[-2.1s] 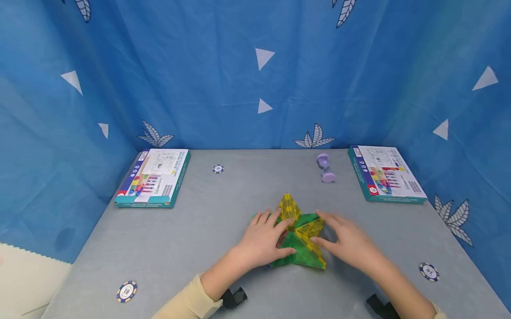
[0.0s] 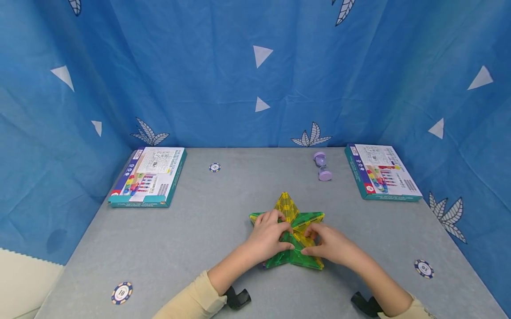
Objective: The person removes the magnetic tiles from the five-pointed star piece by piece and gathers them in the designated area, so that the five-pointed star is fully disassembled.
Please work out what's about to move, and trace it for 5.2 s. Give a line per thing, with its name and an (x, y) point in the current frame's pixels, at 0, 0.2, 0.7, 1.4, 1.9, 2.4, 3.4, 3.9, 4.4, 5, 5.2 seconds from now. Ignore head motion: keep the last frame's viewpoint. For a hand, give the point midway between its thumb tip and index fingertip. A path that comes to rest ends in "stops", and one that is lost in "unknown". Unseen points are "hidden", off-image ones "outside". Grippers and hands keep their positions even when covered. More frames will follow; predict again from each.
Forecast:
yellow right-triangle magnetic tile: (308, 244) (309, 245) (329, 249) (334, 190) stops
yellow equilateral magnetic tile: hidden hidden (314, 253) (314, 253) (314, 253) (314, 253) (334, 254) (314, 182) (292, 179) stops
right hand: (304, 247) (305, 248) (323, 249) (336, 189) (339, 188) (336, 224) (340, 253) (319, 182) (297, 177) (308, 180) (311, 223)

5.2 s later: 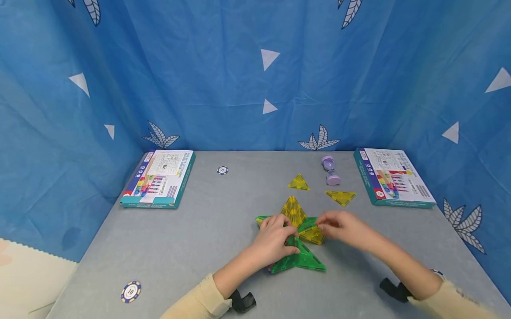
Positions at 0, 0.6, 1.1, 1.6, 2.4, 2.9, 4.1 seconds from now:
green right-triangle magnetic tile: (307, 259) (306, 258) (323, 256) (306, 184) (269, 179) stops
right hand: (318, 227) (313, 270) (331, 263) (315, 182) (274, 173) (286, 166) (292, 261)

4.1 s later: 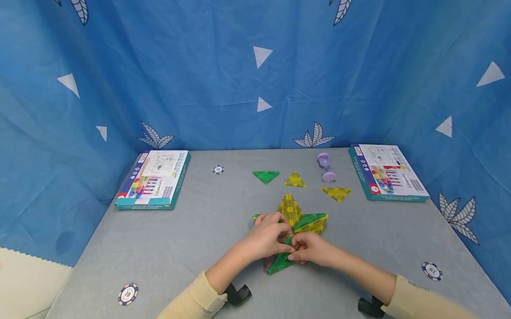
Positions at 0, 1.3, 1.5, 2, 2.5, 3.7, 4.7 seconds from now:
green right-triangle magnetic tile: (282, 260) (350, 212) stops
pink triangular magnetic tile: (268, 263) (272, 256) (272, 256) (272, 255) (272, 255) (277, 256) (237, 185)
purple triangular magnetic tile: hidden (281, 260) (281, 260) (281, 260) (281, 260) (287, 261) (293, 260)
left hand: (290, 250) (287, 248) (287, 248) (287, 248) (287, 247) (289, 249) (230, 176)
right hand: (290, 258) (361, 218) (367, 215) (372, 213) (314, 251) (292, 260) (299, 262)

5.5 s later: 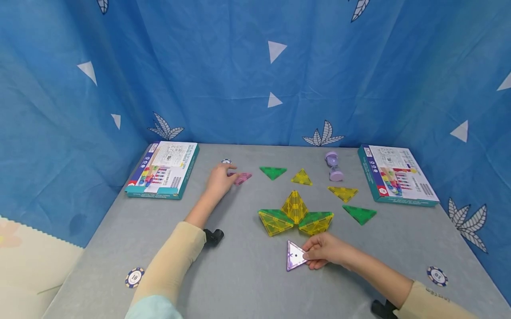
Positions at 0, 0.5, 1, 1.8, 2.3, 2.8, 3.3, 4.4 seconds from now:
purple triangular magnetic tile: (296, 256) (296, 257) (302, 261) (316, 202) stops
yellow and green magnetic tile star: (302, 214) (302, 214) (302, 214) (302, 214) (301, 213) (300, 212) (301, 212) (288, 210)
left hand: (239, 172) (283, 227) (283, 224) (283, 225) (283, 225) (284, 225) (282, 223) (265, 224)
right hand: (303, 259) (302, 258) (310, 256) (325, 200) (314, 218) (307, 225) (285, 241) (282, 231)

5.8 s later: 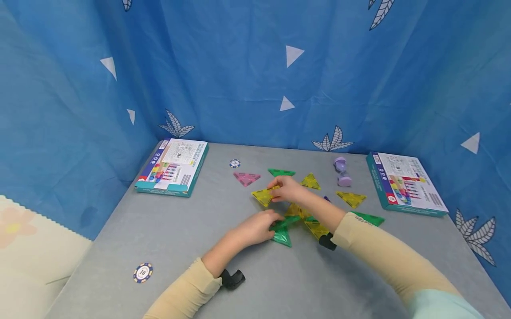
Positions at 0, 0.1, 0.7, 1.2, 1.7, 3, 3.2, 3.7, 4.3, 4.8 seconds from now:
green right-triangle magnetic tile: (283, 223) (284, 223) (282, 223) (285, 223) (284, 223) (219, 182) stops
teal equilateral magnetic tile: (282, 237) (282, 237) (282, 237) (282, 237) (282, 236) (280, 236) (280, 236) (280, 236) (287, 246) (309, 201)
yellow right-triangle magnetic tile: (318, 229) (318, 229) (318, 229) (318, 229) (318, 229) (318, 229) (318, 229) (318, 229) (327, 227) (307, 238)
yellow and green magnetic tile star: (303, 216) (303, 216) (303, 216) (303, 216) (303, 216) (303, 216) (303, 216) (303, 216) (321, 218) (304, 228)
left hand: (279, 228) (279, 229) (280, 228) (279, 228) (279, 227) (208, 181) (208, 181) (295, 209) (310, 222) (293, 231)
right hand: (269, 192) (264, 193) (294, 213) (298, 240) (285, 235) (287, 239) (287, 239) (286, 238) (293, 245) (314, 202)

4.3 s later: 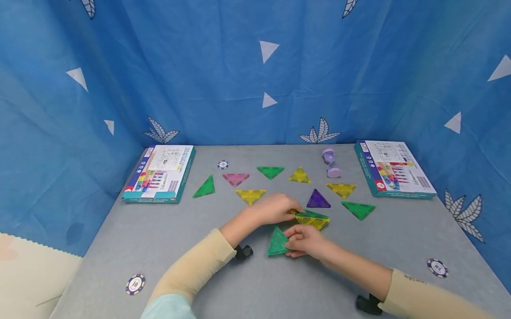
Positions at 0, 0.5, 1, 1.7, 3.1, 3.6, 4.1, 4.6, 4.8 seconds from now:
teal equilateral magnetic tile: (278, 245) (296, 197) (282, 196) stops
yellow right-triangle magnetic tile: (314, 222) (295, 235) (284, 249) (289, 247) (281, 213) (224, 202) (211, 207) stops
yellow and green magnetic tile star: (306, 214) (290, 226) (277, 240) (280, 242) (286, 245) (285, 251) (286, 251) (285, 247) (285, 246)
left hand: (301, 217) (284, 228) (271, 245) (279, 251) (278, 255) stops
right hand: (285, 242) (303, 198) (291, 193) (285, 254) (289, 210) (232, 197) (224, 199) (294, 225) (299, 248)

